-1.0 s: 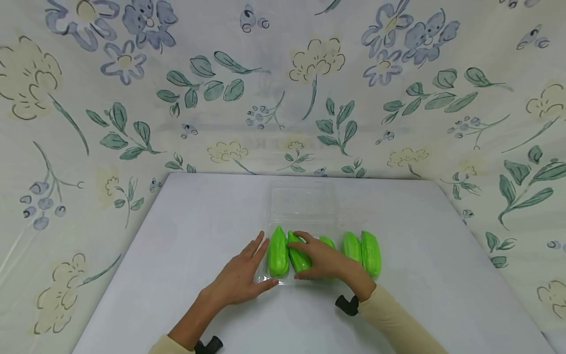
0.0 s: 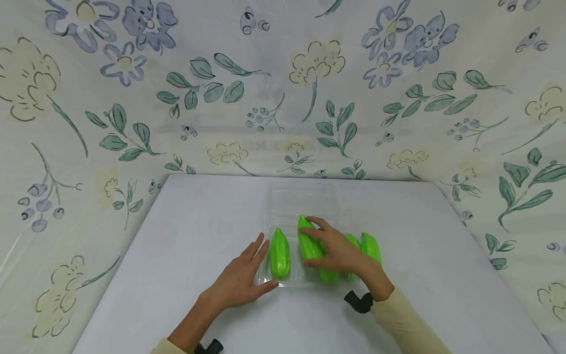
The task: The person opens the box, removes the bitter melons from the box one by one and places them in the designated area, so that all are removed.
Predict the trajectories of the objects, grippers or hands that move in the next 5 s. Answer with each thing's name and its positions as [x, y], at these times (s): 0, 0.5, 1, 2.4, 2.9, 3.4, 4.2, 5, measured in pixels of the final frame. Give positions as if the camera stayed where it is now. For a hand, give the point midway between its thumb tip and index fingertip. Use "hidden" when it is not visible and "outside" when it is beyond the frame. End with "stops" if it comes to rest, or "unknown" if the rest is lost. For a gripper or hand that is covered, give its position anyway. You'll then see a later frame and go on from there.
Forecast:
green bitter melon: [310, 242] [336, 231] [368, 231] [389, 252] stops
right hand: [295, 248] [322, 236] [353, 234] [374, 248] [377, 242] [357, 229] [279, 252] [270, 257]

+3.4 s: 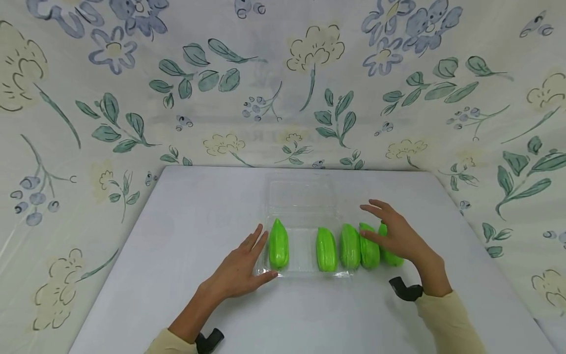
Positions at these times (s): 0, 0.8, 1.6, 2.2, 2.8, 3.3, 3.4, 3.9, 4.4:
green bitter melon: [279, 245] [279, 245] [280, 241] [297, 227] [351, 217] [405, 226] [412, 229] [410, 241] [410, 240]
right hand: [355, 221] [277, 244] [269, 249] [287, 238] [341, 225] [393, 231] [399, 233] [399, 248] [398, 245]

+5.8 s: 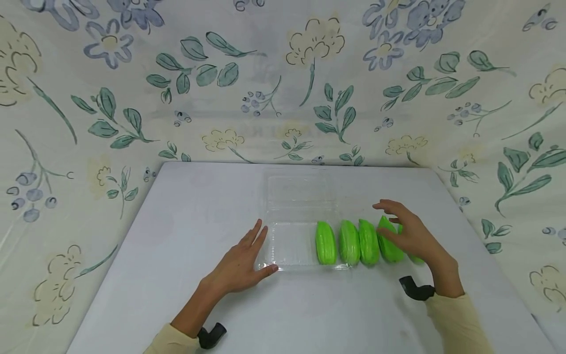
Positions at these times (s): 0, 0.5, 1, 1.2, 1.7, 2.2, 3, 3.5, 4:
green bitter melon: [325, 243] [325, 243] [326, 243] [321, 241] [316, 239] [328, 223] [397, 211] [442, 227] [429, 241]
right hand: [371, 220] [337, 226] [311, 244] [306, 248] [301, 246] [311, 229] [380, 212] [426, 219] [417, 227]

